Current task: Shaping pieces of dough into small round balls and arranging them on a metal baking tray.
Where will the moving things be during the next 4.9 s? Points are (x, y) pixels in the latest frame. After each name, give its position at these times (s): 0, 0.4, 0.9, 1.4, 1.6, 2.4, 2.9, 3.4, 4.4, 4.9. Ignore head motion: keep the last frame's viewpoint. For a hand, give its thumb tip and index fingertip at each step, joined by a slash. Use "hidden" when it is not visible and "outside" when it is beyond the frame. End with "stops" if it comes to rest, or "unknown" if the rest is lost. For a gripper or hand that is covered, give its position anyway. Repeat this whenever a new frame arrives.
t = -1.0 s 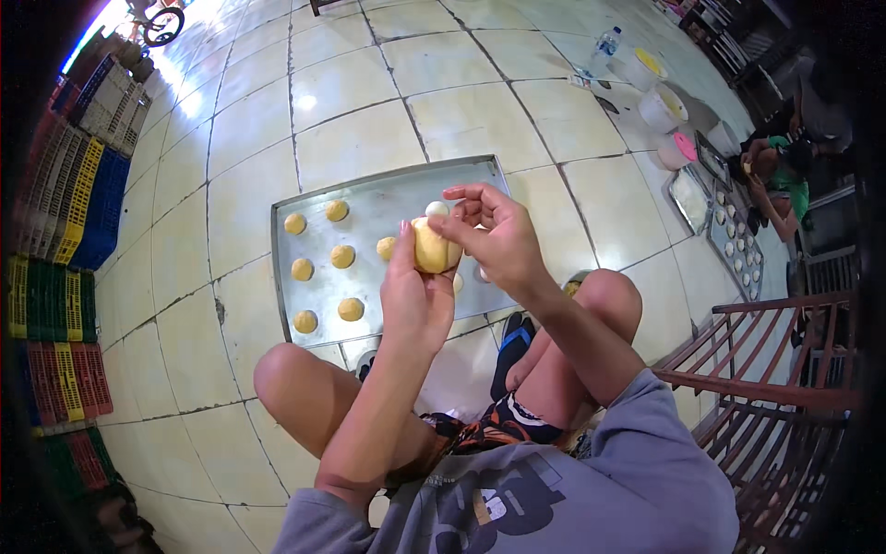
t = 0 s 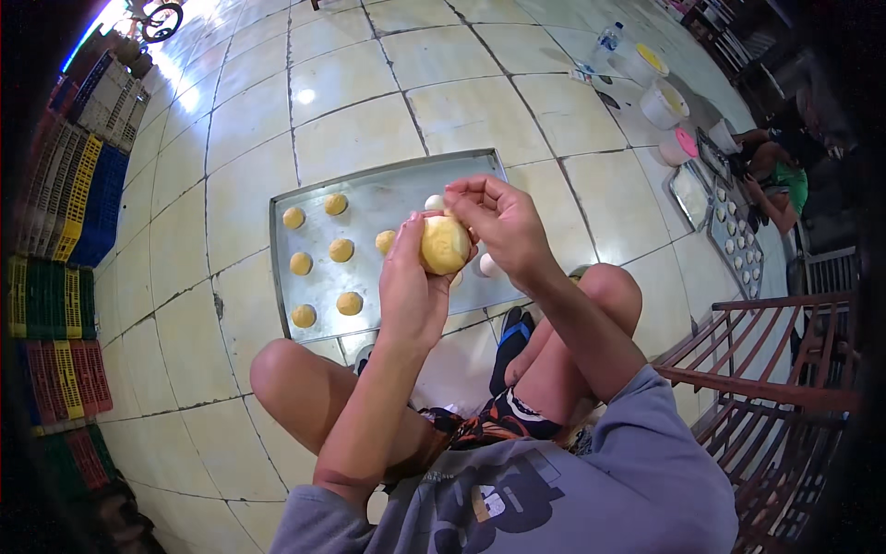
yellow dough ball: (444, 245) (435, 244) (430, 246) (427, 244) (420, 248) (423, 235) (424, 235) (445, 286) (436, 286) (450, 264)
left hand: (414, 215)/(438, 212) (403, 216)/(434, 213) (397, 220)/(427, 213) (395, 221)/(423, 213) (387, 222)/(417, 215) (384, 220)/(421, 207) (361, 224)/(426, 202) (375, 216)/(474, 242) (389, 253)/(441, 255) (402, 328)/(409, 322)
right hand: (444, 218)/(444, 194) (443, 214)/(444, 189) (442, 214)/(445, 189) (435, 226)/(437, 195) (434, 217)/(428, 197) (438, 215)/(430, 189) (448, 204)/(437, 181) (444, 250)/(414, 217) (463, 314)/(428, 258) (490, 299)/(463, 272)

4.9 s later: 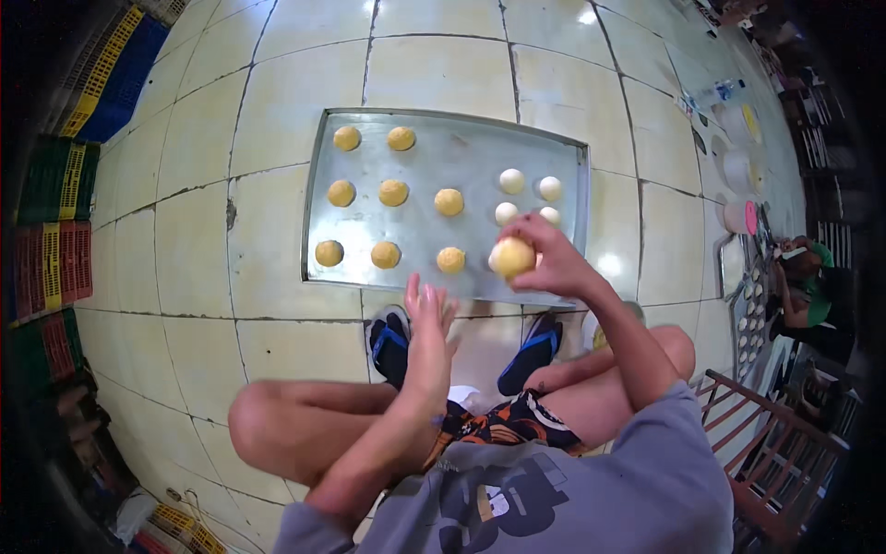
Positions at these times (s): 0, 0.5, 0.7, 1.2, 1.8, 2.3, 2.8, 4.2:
yellow dough ball: (514, 258) (450, 157) (443, 138) stops
small piece of yellow dough: hidden hidden hidden hidden hidden hidden (650, 308) (447, 264)
left hand: (425, 288)/(429, 278) (449, 389)/(448, 354) (452, 373)/(468, 347) (499, 331)/(519, 333) (585, 304)/(593, 317) (559, 302)/(566, 315) (524, 290)/(534, 302) (417, 198)/(466, 188)
right hand: (516, 283)/(500, 247) (456, 180)/(458, 147) (514, 200)/(509, 166) (587, 318)/(593, 320) (523, 309)/(519, 307) (572, 285)/(559, 277) (650, 323)/(654, 308) (453, 303)/(466, 260)

